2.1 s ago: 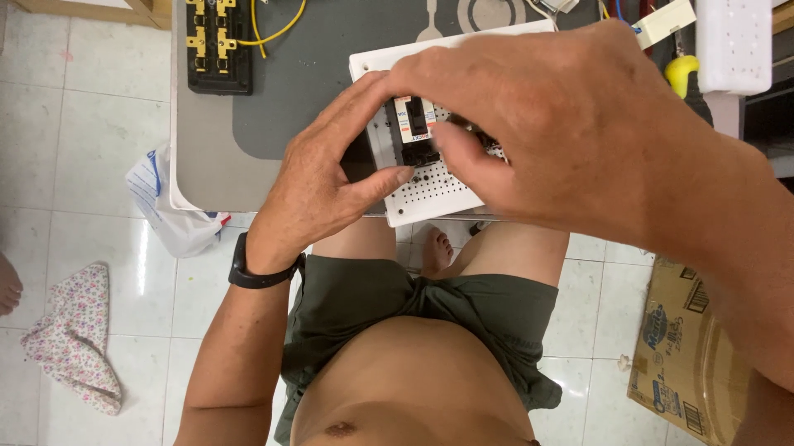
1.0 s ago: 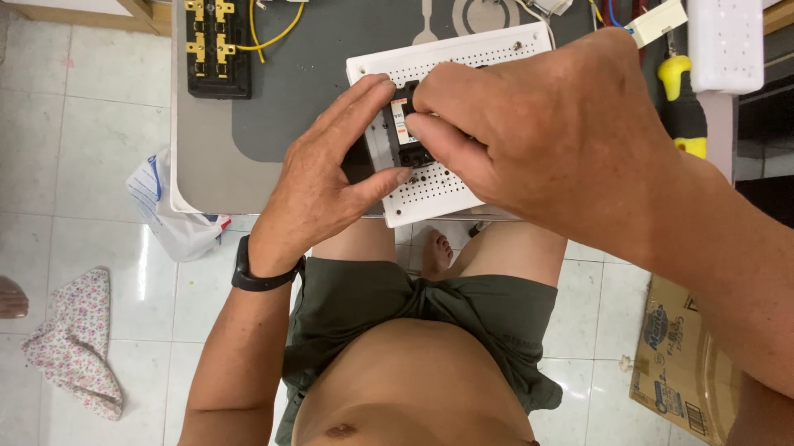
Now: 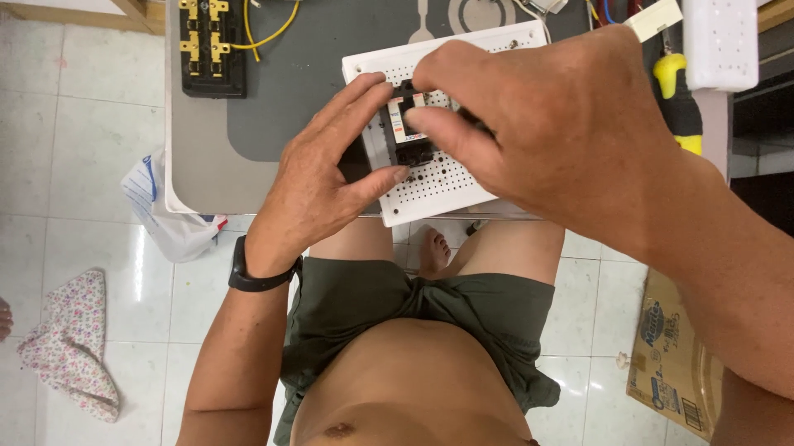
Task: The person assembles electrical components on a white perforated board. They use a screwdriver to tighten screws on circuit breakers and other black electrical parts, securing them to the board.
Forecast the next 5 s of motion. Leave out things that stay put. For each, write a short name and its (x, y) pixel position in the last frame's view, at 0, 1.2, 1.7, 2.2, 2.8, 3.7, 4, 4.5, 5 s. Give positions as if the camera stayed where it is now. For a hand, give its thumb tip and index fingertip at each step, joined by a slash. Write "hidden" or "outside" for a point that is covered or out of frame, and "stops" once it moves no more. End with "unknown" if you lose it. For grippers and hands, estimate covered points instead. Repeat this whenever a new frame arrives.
black screwdriver with blue cap: (471, 120) (471, 122) (475, 117) (474, 119) (504, 125) (474, 143) (471, 143) (475, 149) (448, 142)
right hand: (418, 101)/(446, 87) (432, 112)/(416, 54) (485, 119)/(420, 54) (482, 127)/(413, 67) (514, 143)/(458, 51) (478, 141)/(434, 95) (476, 146)/(428, 102) (472, 149)/(436, 106) (439, 131)/(411, 102)

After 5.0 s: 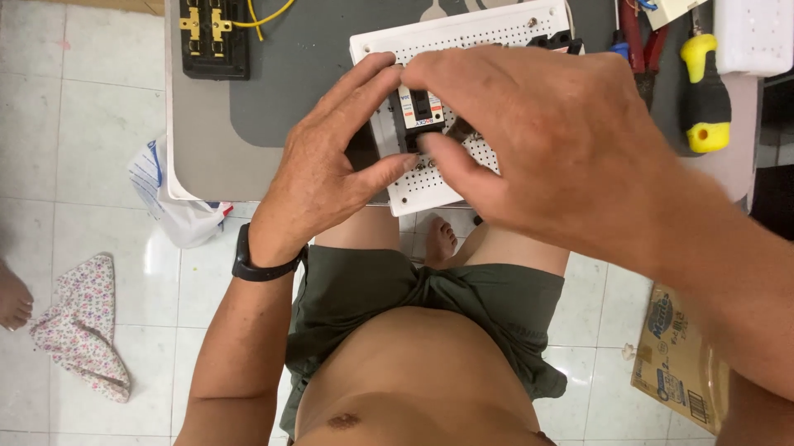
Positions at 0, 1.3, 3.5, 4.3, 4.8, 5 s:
black screwdriver with blue cap: (460, 128) (469, 127) (491, 134) (602, 63) (566, 87) (573, 75)
white perforated board with circuit breakers: (469, 105) (468, 101) (475, 143) (486, 81) stops
left hand: (416, 158)/(399, 70) (413, 156)/(397, 69) (411, 166)/(414, 86) (426, 139)/(406, 39) (429, 141)/(409, 48) (432, 140)/(412, 47)
right hand: (451, 115)/(421, 83) (432, 116)/(439, 101) (526, 77)/(581, 108) (596, 40)/outside (508, 72)/(540, 44) (512, 64)/(518, 48)

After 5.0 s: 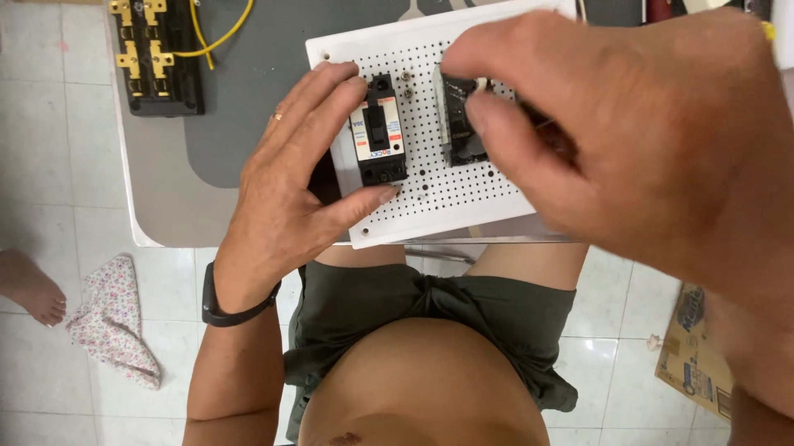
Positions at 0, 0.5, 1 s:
right hand: (469, 115)/(475, 96) (508, 102)/(461, 87) (461, 103)/(487, 93)

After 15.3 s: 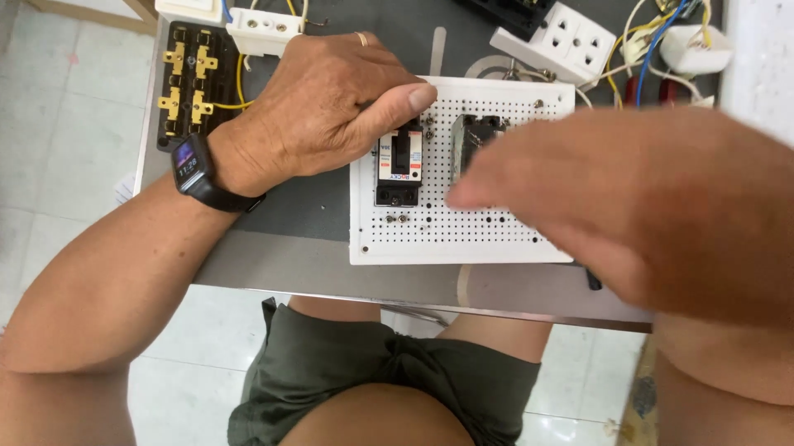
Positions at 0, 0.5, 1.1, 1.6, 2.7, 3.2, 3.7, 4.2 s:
white perforated board with circuit breakers: (462, 172) (459, 167) (474, 171) (481, 166) (498, 176) (495, 162) (481, 166) (479, 170)
left hand: (424, 89)/(378, 125) (425, 81)/(390, 113) (437, 92)/(428, 99) (442, 93)/(430, 100) (449, 174)/(463, 136) (456, 210)/(473, 125) (453, 211)/(490, 122) (402, 238)/(485, 82)

